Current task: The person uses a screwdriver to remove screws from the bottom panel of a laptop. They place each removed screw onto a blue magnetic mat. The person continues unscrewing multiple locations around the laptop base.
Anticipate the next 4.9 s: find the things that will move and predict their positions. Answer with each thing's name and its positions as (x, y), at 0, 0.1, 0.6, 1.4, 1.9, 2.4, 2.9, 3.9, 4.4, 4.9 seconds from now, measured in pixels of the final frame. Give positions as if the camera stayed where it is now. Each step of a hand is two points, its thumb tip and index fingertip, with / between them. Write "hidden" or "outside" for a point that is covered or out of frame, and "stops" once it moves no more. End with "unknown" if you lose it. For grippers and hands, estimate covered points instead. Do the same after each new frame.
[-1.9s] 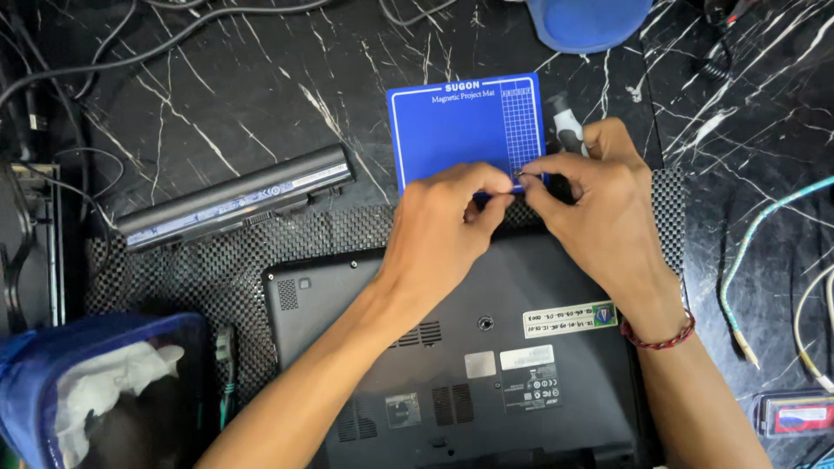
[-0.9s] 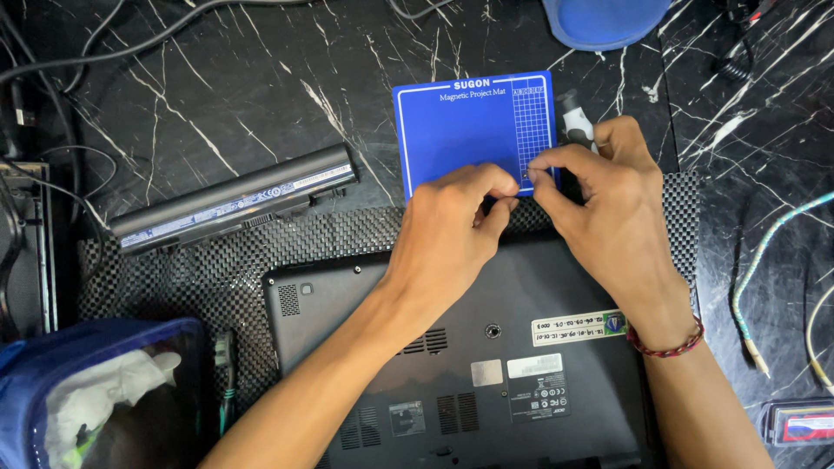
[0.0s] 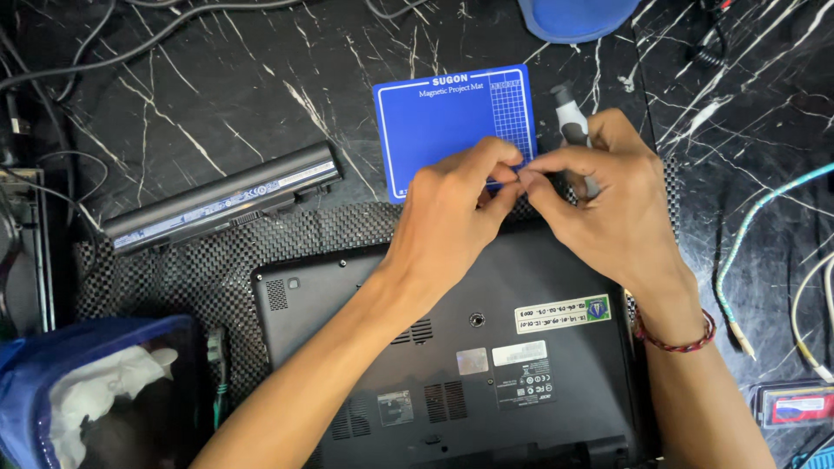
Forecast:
grey and black screwdriver: (579, 143) (580, 145) (582, 146) (582, 186) (590, 170) (580, 172) (612, 122) (574, 137) (590, 140) (709, 391)
tiny dark screw: (520, 171) (520, 173) (524, 173) (536, 176) (533, 175) (546, 178) (541, 154) (525, 166) hidden hidden
left hand: (513, 187)/(515, 168) (512, 188)/(516, 166) (519, 184)/(519, 169) (528, 181)/(539, 162) (527, 186)/(543, 169) (532, 178)/(544, 171) (497, 169)/(518, 138) (493, 162)/(507, 135) (505, 196)/(539, 177) (629, 467)/(634, 408)
right hand: (534, 174)/(529, 161) (535, 176)/(531, 166) (541, 176)/(526, 173) (538, 176)/(532, 173) (535, 176)/(533, 172) (547, 176)/(530, 168) (554, 158)/(544, 155) (532, 169)/(525, 149) (589, 173)/(534, 147) (669, 391)/(781, 350)

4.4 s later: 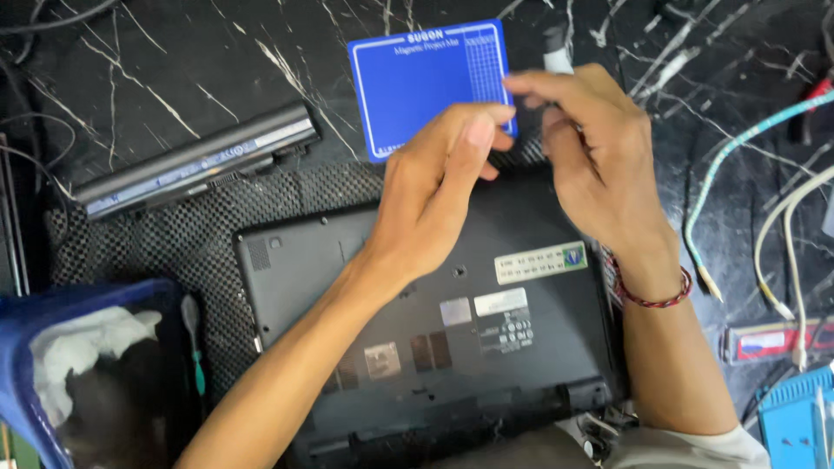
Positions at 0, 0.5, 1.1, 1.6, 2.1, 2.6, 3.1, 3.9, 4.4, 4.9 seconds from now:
grey and black screwdriver: (563, 81) (679, 318) (768, 451) (713, 466) outside (696, 445) outside outside outside outside
left hand: (480, 128)/(514, 117) (604, 382)/(611, 340) (646, 428)/(676, 349) (665, 411)/(690, 353) (613, 367)/(690, 361) (622, 352)/(705, 356) (616, 366)/(690, 365) (620, 381)/(697, 394) (645, 422)/(691, 401) (632, 405)/(681, 394)
right hand: (563, 115)/(510, 90) (643, 322)/(744, 271) (721, 418)/(825, 463) (680, 465)/outside outside (677, 458)/outside outside outside outside outside

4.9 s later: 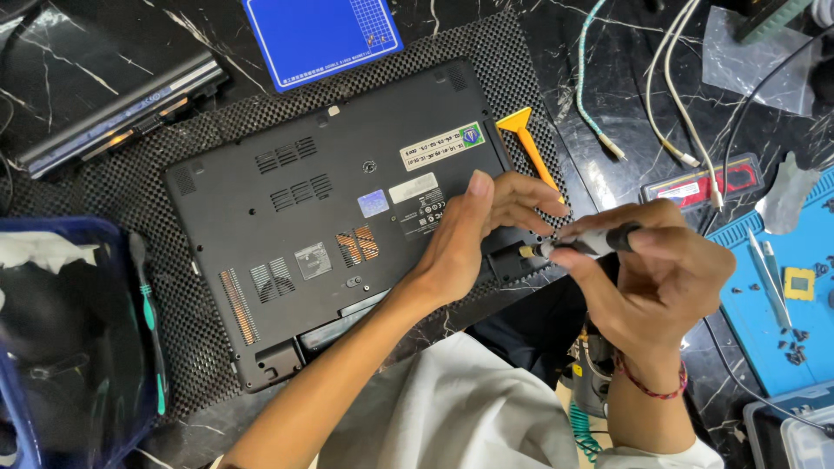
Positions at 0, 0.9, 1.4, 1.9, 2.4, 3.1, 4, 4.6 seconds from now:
grey and black screwdriver: (584, 242) (575, 238) (581, 231) (581, 229) (580, 231) (567, 269) (590, 235) (598, 233)
right hand: (552, 269)/(644, 241) (557, 274)/(637, 232) (578, 250)/(645, 220) (583, 239)/(637, 214) (548, 263)/(633, 221) (578, 274)/(606, 266) (592, 238)/(659, 215) (600, 237)/(669, 213)

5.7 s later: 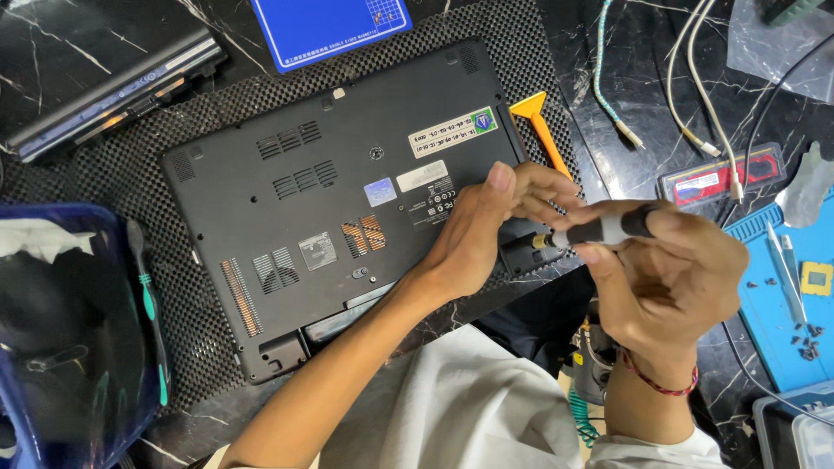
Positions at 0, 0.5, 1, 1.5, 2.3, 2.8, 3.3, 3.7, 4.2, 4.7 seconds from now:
grey and black screwdriver: (597, 231) (633, 228) (606, 237) (606, 248) (603, 231) (627, 232) (614, 239) (609, 238) (627, 212) (628, 204)
right hand: (583, 242)/(652, 222) (617, 232)/(709, 215) (603, 244)/(673, 231) (573, 257)/(674, 243) (594, 240)/(673, 229) (623, 239)/(707, 230) (611, 239)/(693, 223) (617, 242)/(680, 227) (604, 219)/(709, 195) (613, 215)/(712, 174)

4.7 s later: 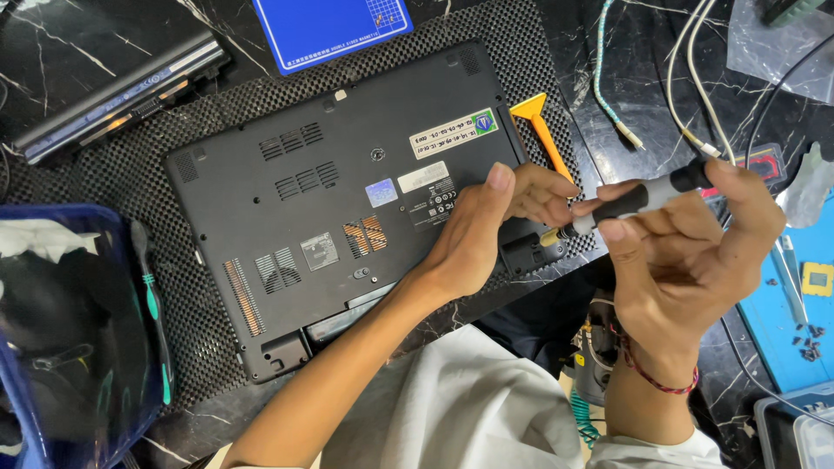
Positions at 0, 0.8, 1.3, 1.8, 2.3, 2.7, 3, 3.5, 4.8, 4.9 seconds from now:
grey and black screwdriver: (625, 203) (690, 175) (631, 176) (511, 134) (494, 68) (477, 70) (478, 71) (470, 10) (485, 3) (485, 3)
tiny dark screw: (532, 249) (529, 219) (517, 238) (459, 159) (442, 55) (450, 79) (442, 69) hidden hidden hidden
left hand: (495, 171)/(573, 198) (524, 235)/(525, 210) (506, 233)/(510, 234) (450, 164)/(456, 159) (431, 52)/(440, 62) (440, 85)/(447, 81) (435, 69)/(441, 58) outside (341, 19)/outside (345, 14)/outside
right hand: (611, 214)/(709, 173) (679, 186)/outside (653, 160)/(763, 102) (503, 135)/(477, 130) (485, 57)/(458, 11) (469, 64)/(439, 51) (462, 54)/(432, 41) (454, 2)/outside outside outside

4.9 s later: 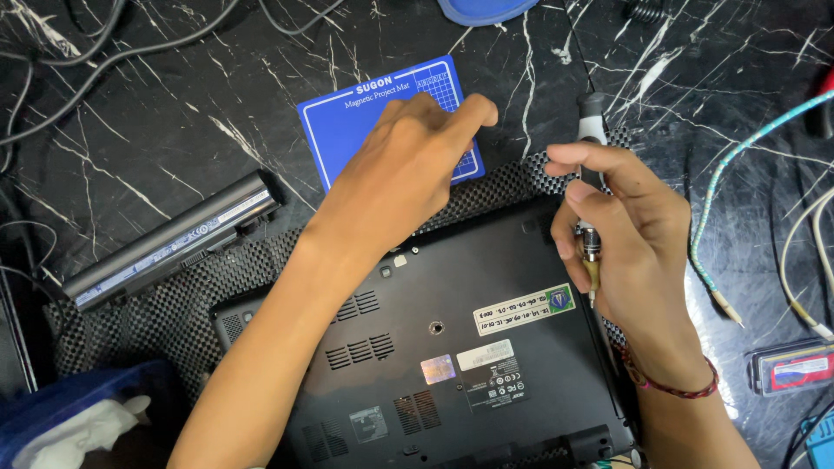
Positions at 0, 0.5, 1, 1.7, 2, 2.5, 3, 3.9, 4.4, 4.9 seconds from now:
grey and black screwdriver: (592, 195) (600, 211) (731, 446) outside outside outside outside outside outside outside
left hand: (415, 160)/(478, 128) (515, 245)/(537, 172) outside/(666, 387) (670, 451)/(723, 395) (674, 459)/(728, 400) (665, 453)/(720, 398) (663, 457)/(720, 407) (660, 453)/(720, 412) (657, 446)/(717, 422) (658, 448)/(717, 426)
right hand: (578, 183)/(553, 158) (582, 217)/(696, 101) (686, 432)/(830, 423) (756, 464)/outside outside (757, 444)/(800, 430) outside outside outside outside

